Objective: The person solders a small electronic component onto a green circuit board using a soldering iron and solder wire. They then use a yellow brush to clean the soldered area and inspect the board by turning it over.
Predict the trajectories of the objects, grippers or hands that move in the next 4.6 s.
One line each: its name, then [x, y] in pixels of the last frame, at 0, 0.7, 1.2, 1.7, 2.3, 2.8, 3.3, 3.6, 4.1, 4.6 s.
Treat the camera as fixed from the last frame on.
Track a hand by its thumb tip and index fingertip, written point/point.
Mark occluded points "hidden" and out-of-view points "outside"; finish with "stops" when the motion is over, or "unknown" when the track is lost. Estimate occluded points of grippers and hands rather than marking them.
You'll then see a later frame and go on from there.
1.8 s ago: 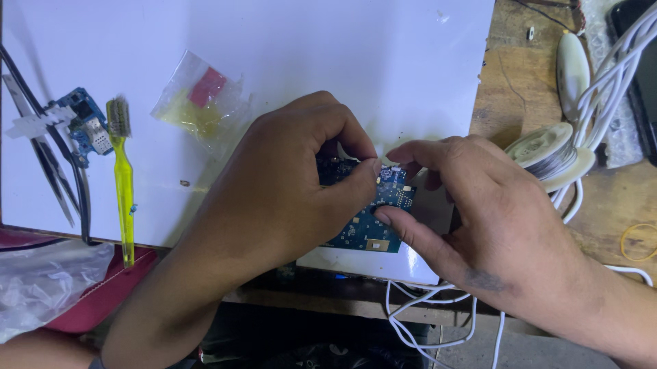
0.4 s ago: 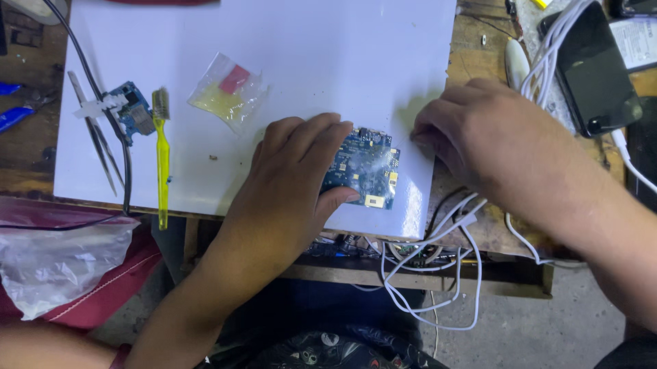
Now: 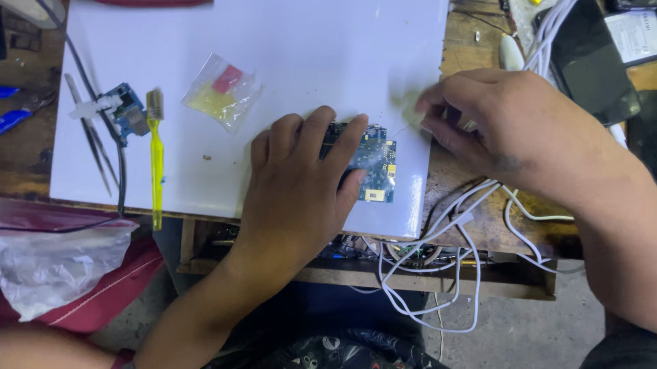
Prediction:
dark green circuit board: [359, 164] [367, 164] [369, 162] [370, 160] [380, 165] [378, 170] [399, 189] [411, 170] [424, 176] [418, 180]
thin strand of solder wire: [404, 129] [408, 118] [411, 119] [406, 114] hidden hidden hidden hidden hidden hidden
left hand: [362, 181]/[362, 120] [362, 174]/[372, 126] [364, 174]/[374, 126] [365, 173]/[375, 122] [385, 125]/[371, 120] [397, 93]/[383, 85] [419, 112]/[412, 107] [418, 119]/[415, 112] [400, 145]/[398, 135] [394, 153]/[390, 144]
right hand: [433, 138]/[427, 105] [441, 112]/[428, 107] [438, 121]/[428, 107] [430, 125]/[424, 105] [401, 188]/[421, 111] [403, 201]/[416, 123] [425, 181]/[414, 157] [434, 165]/[421, 148] [438, 177]/[430, 157] [433, 184]/[426, 165]

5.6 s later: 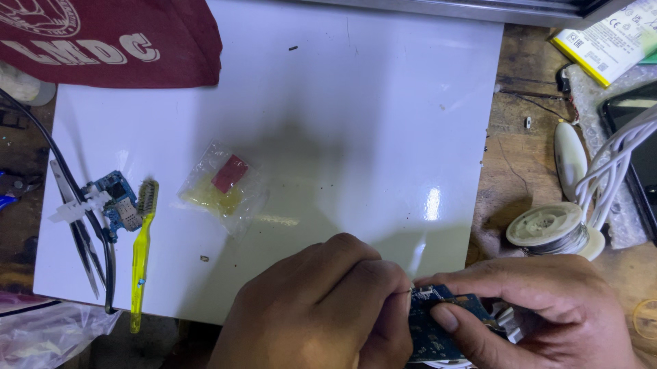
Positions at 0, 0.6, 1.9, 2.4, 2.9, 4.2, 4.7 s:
dark green circuit board: [436, 326] [440, 327] [437, 346] [431, 328] [436, 311] [437, 296] [440, 294]
left hand: [396, 294]/[388, 294] [403, 300]/[393, 292] [421, 338]/[409, 319] [420, 329]/[415, 312] [421, 283]/[418, 274] [408, 256]/[409, 247] [406, 264]/[408, 250]
right hand: [444, 319]/[431, 289] [443, 317]/[428, 289] [447, 329]/[439, 306] [439, 317]/[444, 299] [435, 292]/[431, 251] [439, 293]/[420, 236] [438, 293]/[421, 236]

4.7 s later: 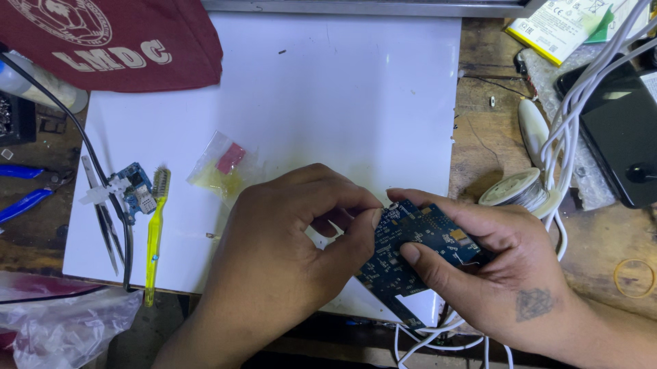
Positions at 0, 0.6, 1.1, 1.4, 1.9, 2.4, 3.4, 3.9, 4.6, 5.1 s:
dark green circuit board: [409, 253] [413, 256] [415, 259] [426, 269] [436, 290] outside [398, 292] [405, 291] [408, 302] [400, 306]
left hand: [371, 221]/[374, 211] [374, 223]/[375, 211] [379, 227]/[377, 215] [378, 246]/[378, 228] [394, 281]/[383, 255] [390, 316]/[392, 292] [338, 274]/[344, 253] [362, 270]/[375, 270] [376, 298]/[383, 295] [369, 297]/[370, 285]
right hand: [412, 259]/[395, 207] [410, 259]/[393, 206] [413, 263]/[396, 213] [418, 279]/[397, 230] [467, 309]/[417, 253] [471, 290]/[410, 209] [401, 298]/[392, 265] [404, 305]/[397, 272] [410, 317]/[393, 284] [413, 309]/[408, 279]

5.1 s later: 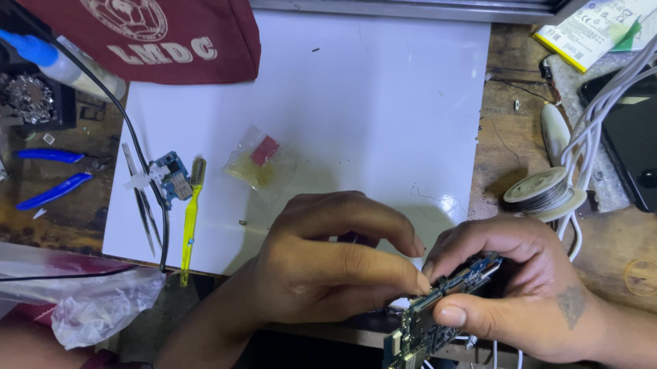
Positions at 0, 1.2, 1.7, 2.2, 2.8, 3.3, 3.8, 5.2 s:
dark green circuit board: [435, 307] [441, 305] [441, 306] [440, 308] [447, 313] [445, 314] [442, 314] [422, 306]
left hand: [409, 297]/[413, 285] [428, 287]/[423, 277] [431, 282]/[427, 273] [428, 289]/[427, 280] [414, 284]/[424, 297] [412, 280]/[426, 296] [410, 287]/[422, 295] [389, 304]/[379, 301]
right hand: [444, 312]/[438, 282] [444, 309]/[443, 278] [444, 310]/[442, 281] [445, 312]/[442, 281] [450, 326]/[443, 293] [446, 327]/[434, 293] [442, 330]/[435, 298] [425, 317]/[422, 287]

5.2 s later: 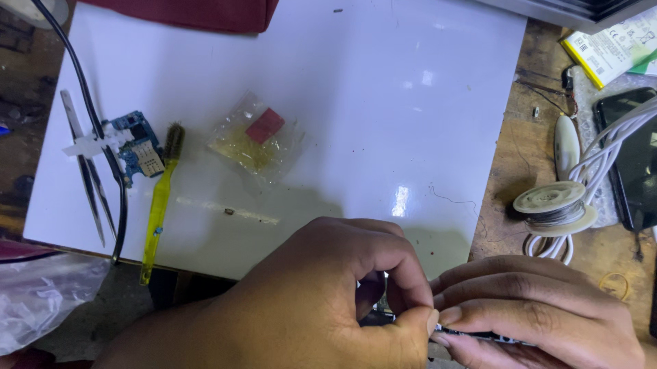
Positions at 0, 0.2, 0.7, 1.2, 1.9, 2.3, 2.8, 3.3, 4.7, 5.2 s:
dark green circuit board: [452, 330] [448, 333] [447, 335] [444, 327] [447, 327] [445, 325] [446, 319] [444, 317] [438, 310] [439, 305]
left hand: [425, 330]/[404, 323] [424, 338]/[404, 323] [419, 338]/[402, 331] [410, 332]/[398, 319] [415, 328]/[405, 317] [403, 331]/[398, 323] [404, 326]/[400, 319] [399, 323]/[391, 321] [390, 317]/[385, 316] [395, 304]/[385, 304]
right hand: [441, 336]/[447, 307] [441, 337]/[448, 309] [442, 336]/[447, 309] [442, 333]/[442, 302] [443, 339]/[442, 308] [436, 333]/[437, 303] [437, 325]/[444, 293] [439, 322]/[443, 292] [434, 328]/[441, 292] [439, 326]/[449, 289]

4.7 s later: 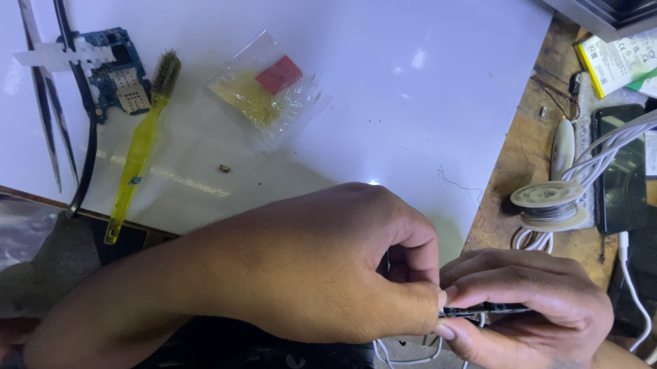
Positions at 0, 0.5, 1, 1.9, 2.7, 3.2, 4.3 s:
dark green circuit board: [457, 311] [455, 305] [464, 291] [461, 296] [478, 349] [499, 359] [474, 324]
left hand: [418, 317]/[402, 313] [423, 303]/[400, 299] [448, 322]/[448, 287] [445, 328]/[452, 297] outside/[509, 351] outside/[507, 356] [480, 362]/[484, 316]
right hand: [441, 327]/[452, 291] [443, 324]/[458, 288] [457, 309]/[468, 278] [454, 315]/[465, 285] [456, 345]/[479, 317] [472, 356]/[490, 327] [461, 328]/[479, 291]

